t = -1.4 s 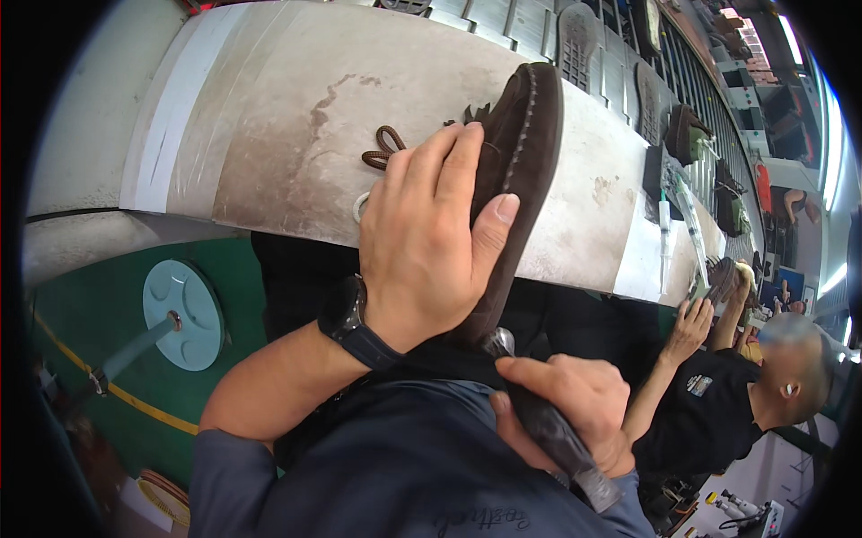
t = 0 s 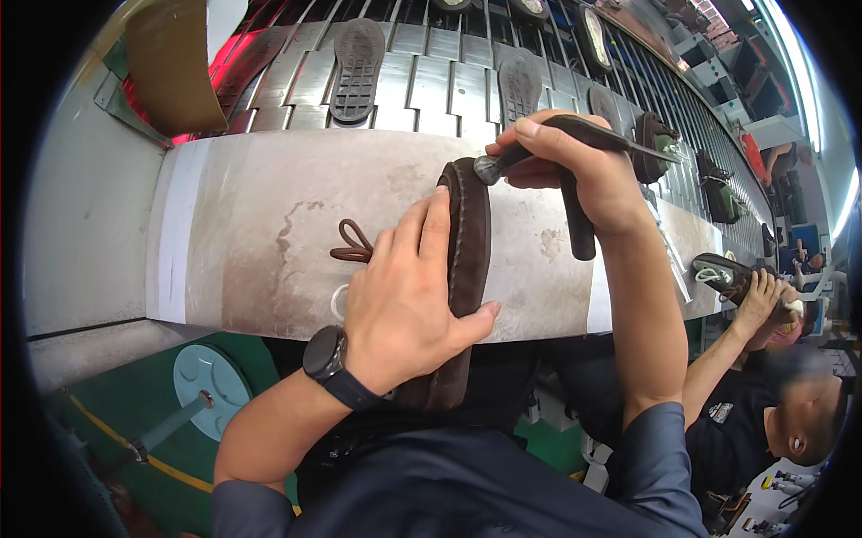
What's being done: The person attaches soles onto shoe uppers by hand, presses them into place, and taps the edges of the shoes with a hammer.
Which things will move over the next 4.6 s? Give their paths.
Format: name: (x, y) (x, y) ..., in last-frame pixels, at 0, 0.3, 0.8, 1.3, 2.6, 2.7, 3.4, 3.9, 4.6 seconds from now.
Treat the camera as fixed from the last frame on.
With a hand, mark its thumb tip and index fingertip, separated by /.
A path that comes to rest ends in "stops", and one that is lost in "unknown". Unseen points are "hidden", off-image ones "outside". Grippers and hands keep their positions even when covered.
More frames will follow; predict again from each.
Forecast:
dark brown moccasin shoe: (455, 276) (459, 273) (454, 278) (486, 311) (433, 283) (439, 281) (433, 286) (422, 281) (413, 289)
black cobbler's hammer: (566, 141) (582, 204) (630, 255) (639, 317) (588, 420) (594, 419) (635, 413) (574, 418) (563, 304)
left hand: (480, 301)/(432, 184) (477, 305)/(437, 186) (472, 308)/(438, 188) (507, 362)/(534, 115) (468, 371)/(505, 333) (464, 376)/(505, 319) (454, 388)/(497, 316) (459, 385)/(492, 318) (438, 367)/(392, 207)
right hand: (527, 116)/(509, 136) (529, 192)/(517, 184) (567, 242)/(554, 214) (641, 315)/(603, 251) (551, 411)/(559, 377) (559, 411)/(566, 376) (622, 417)/(614, 381) (534, 419)/(552, 378) (530, 336)/(525, 300)

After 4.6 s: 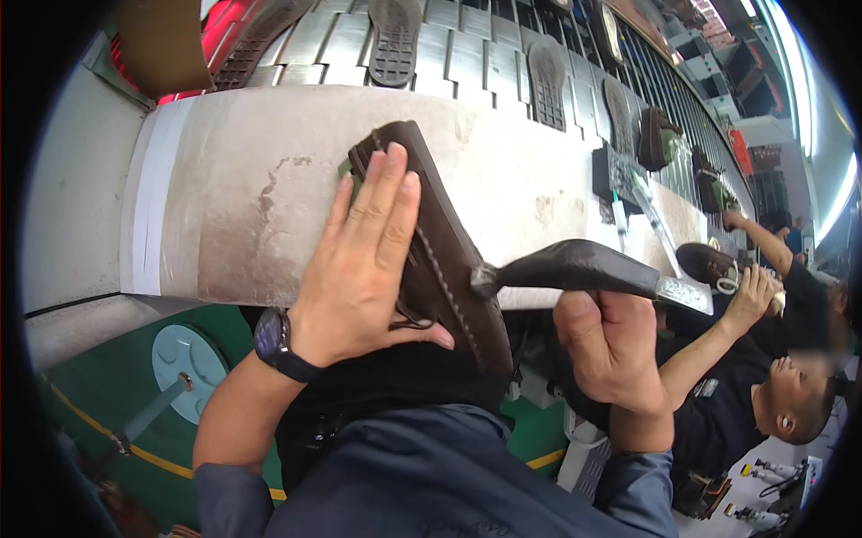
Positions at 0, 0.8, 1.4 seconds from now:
dark brown moccasin shoe: (431, 249) (427, 236) (424, 226)
black cobbler's hammer: (586, 269) (524, 139) (476, 66)
right hand: (554, 299)/(547, 264) (539, 130)/(510, 142) (470, 70)/(471, 118)

